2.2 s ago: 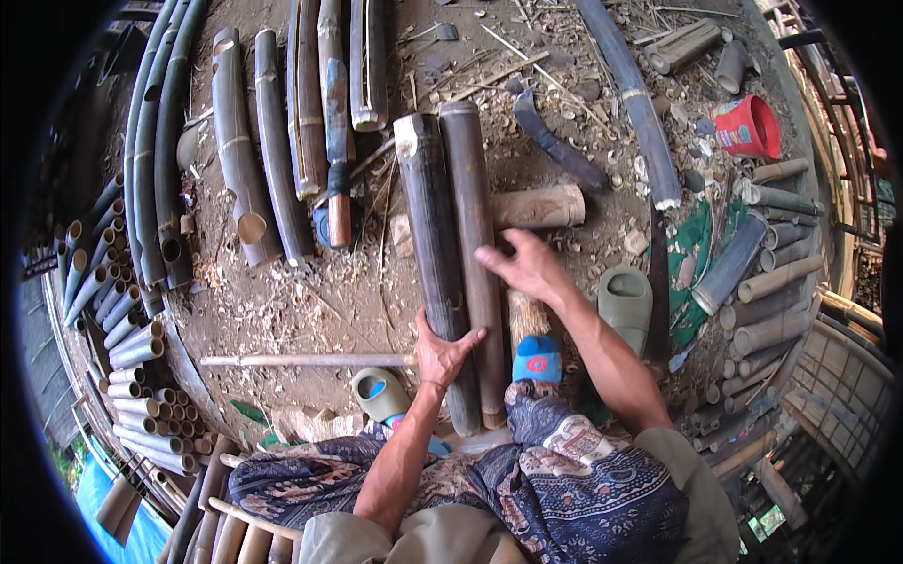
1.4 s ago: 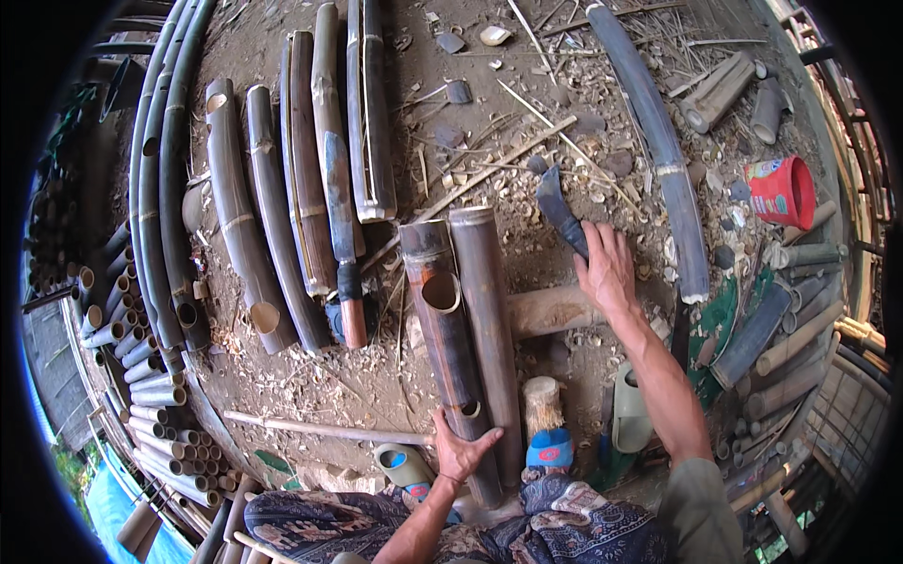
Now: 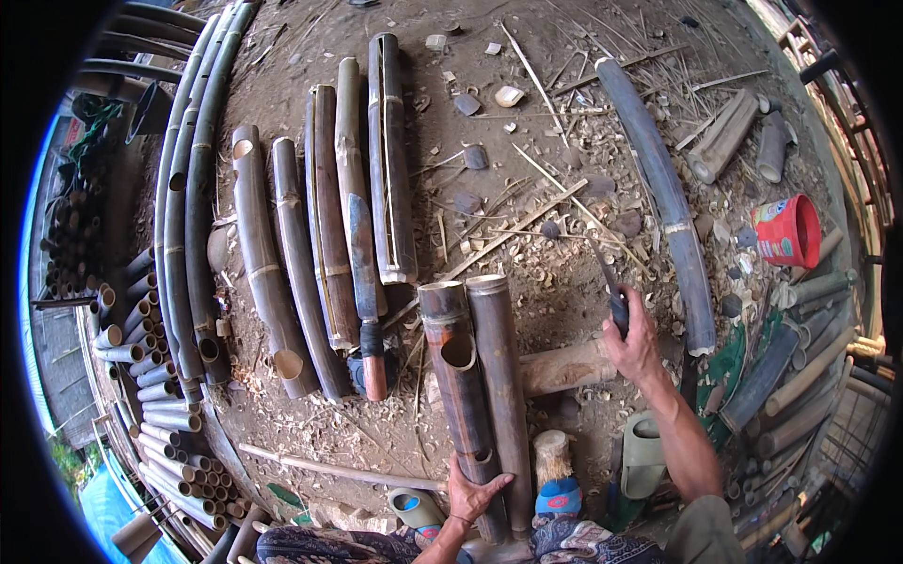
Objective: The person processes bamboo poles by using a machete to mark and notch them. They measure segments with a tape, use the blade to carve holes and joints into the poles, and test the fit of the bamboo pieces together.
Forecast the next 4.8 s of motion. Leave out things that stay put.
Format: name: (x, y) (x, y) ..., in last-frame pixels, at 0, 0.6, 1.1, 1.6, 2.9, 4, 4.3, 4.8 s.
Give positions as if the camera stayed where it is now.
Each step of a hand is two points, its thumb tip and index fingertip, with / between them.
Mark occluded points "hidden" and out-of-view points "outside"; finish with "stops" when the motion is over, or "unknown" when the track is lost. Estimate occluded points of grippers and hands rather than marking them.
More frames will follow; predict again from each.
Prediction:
dark bamboo tube with carved holes: (466, 402) (465, 401) (464, 402) (466, 392) (476, 396) (306, 394) (271, 351) (278, 352)
curved knife with dark handle: (611, 286) (550, 336) (548, 337) (564, 431) (548, 448) (646, 306) (653, 328) (653, 328)
long machete with orange wooden handle: (365, 296) (365, 296) (365, 296) (365, 296) (365, 296) (365, 296) (365, 296) (457, 321)
left hand: (514, 477)/(469, 448) (514, 475)/(470, 447) (514, 475)/(470, 447) (512, 470)/(467, 437) (514, 463)/(467, 427) (313, 388)/(279, 389) (297, 354)/(271, 349) (495, 444)/(467, 422)
right hand: (607, 321)/(619, 292) (549, 342)/(551, 329) (551, 342)/(551, 329) (570, 441)/(555, 421) (545, 458)/(531, 442) (625, 327)/(637, 290) (591, 381)/(597, 348) (481, 445)/(480, 390)

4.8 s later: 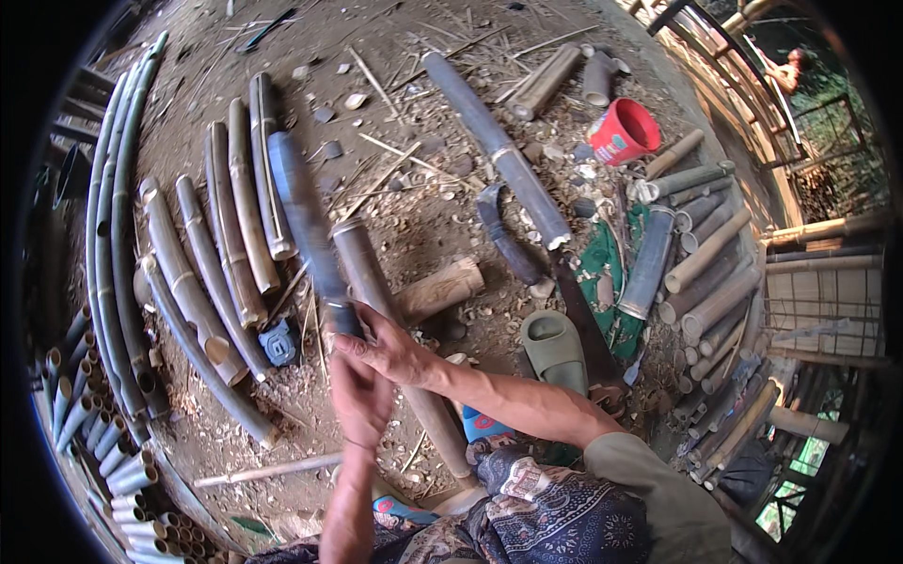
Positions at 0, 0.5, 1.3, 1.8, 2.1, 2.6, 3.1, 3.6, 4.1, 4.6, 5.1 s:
long machete with orange wooden handle: (322, 261) (668, 160) (447, 331) (453, 358) (454, 359) (461, 356) (469, 357) (473, 356) stops
left hand: (380, 361)/(351, 349) (444, 412)/(406, 406) (448, 389)/(410, 396) (454, 403)/(419, 409) (458, 405)/(421, 410) (459, 409)/(422, 404) (453, 411)/(419, 403) (457, 415)/(418, 409) (455, 417)/(417, 404) (453, 421)/(427, 405) (450, 423)/(426, 411)
right hand: (352, 338)/(349, 308) (677, 166)/(683, 156) (494, 340)/(497, 332) (472, 357)/(476, 349) (474, 357)/(481, 348) (483, 354)/(488, 347) (493, 355)/(496, 347) (495, 353)/(497, 344) stops

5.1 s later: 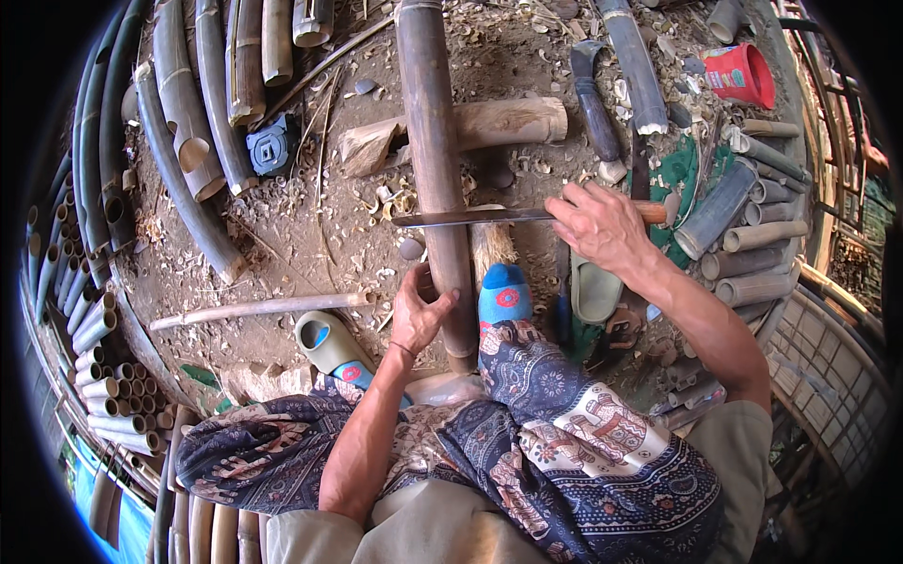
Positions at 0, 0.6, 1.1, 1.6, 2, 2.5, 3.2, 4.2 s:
long machete with orange wooden handle: (528, 214) (494, 211) (497, 211) stops
left hand: (460, 291)/(433, 268) (476, 295)/(431, 274) (475, 295)/(431, 272) (470, 293)/(427, 267) (467, 288)/(432, 262) (469, 281)/(426, 257) (466, 276)/(434, 253) (467, 272)/(433, 254)
right hand: (557, 224)/(564, 214) (520, 218)/(527, 209) (520, 218)/(522, 205) (529, 219)/(532, 207) stops

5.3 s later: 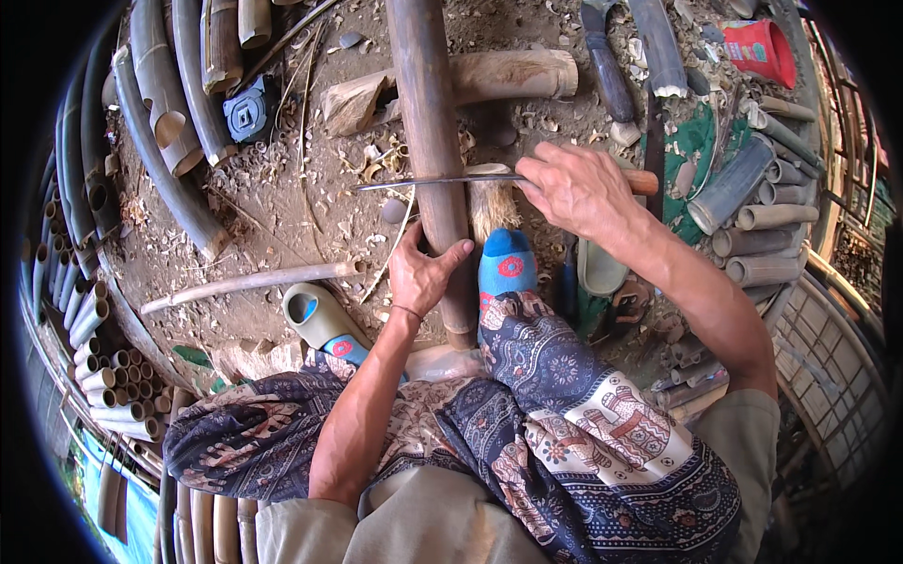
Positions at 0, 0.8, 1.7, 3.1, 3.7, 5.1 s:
plain brown bamboo tube: (435, 152) (417, 144) (432, 156) (453, 179) (448, 196) (453, 171)
long machete with orange wooden handle: (505, 178) (709, 124) (714, 100) stops
left hand: (469, 244)/(437, 226) (460, 256)/(439, 232) (462, 201)/(433, 172) (462, 203)/(418, 167) (378, 127)/(365, 75) (470, 128)/(397, 61)
right hand: (529, 185)/(536, 176) (682, 115)/(711, 79) (491, 383)/(517, 367) (467, 364)/(489, 347) (480, 373)/(504, 349) (494, 358)/(510, 342)

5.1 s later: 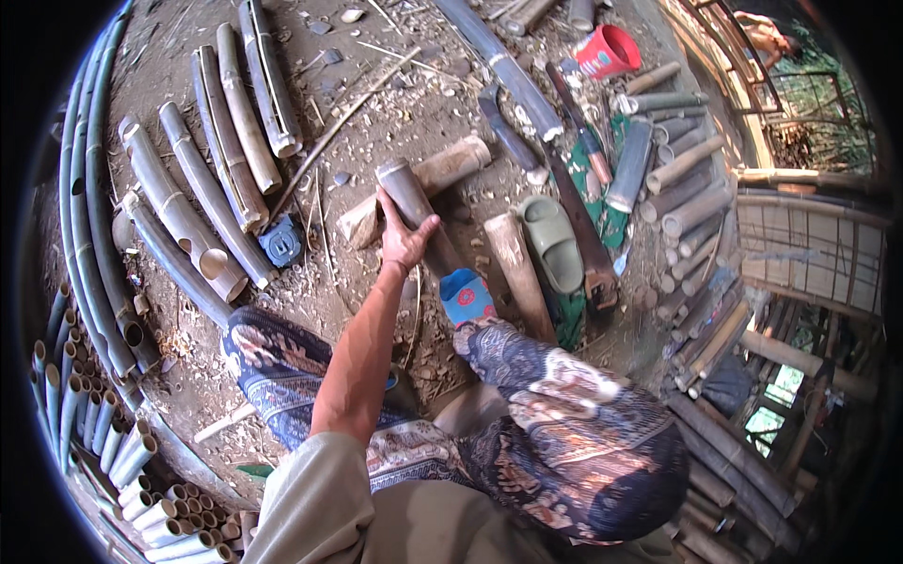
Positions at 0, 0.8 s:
left hand: (441, 219)/(377, 188) (285, 268)/(277, 262)
right hand: (520, 387)/(528, 371) (587, 152)/(597, 137)

